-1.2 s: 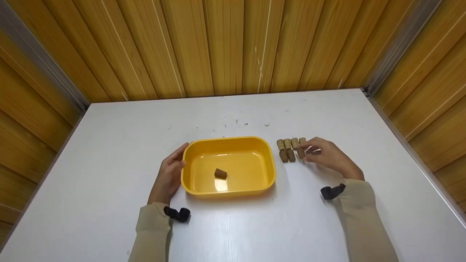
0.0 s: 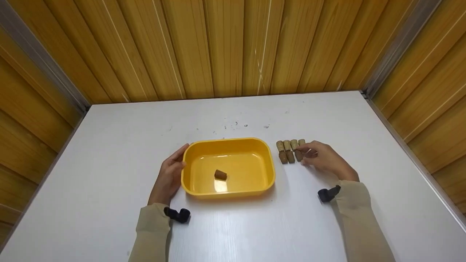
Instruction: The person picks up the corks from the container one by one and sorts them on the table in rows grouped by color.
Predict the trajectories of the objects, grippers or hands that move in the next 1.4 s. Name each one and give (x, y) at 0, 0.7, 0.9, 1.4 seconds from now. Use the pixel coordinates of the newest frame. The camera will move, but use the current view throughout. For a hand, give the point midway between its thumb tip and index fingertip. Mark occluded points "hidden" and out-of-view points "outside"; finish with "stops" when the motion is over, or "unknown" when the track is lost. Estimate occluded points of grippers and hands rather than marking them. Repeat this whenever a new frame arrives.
right hand: (304, 158) (304, 155) (303, 152) (283, 145)

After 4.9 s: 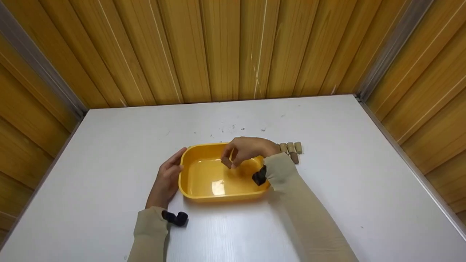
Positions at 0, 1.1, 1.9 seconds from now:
dark brown cork: (226, 162) (281, 147) (303, 156)
right hand: (232, 167) (286, 151) (307, 159)

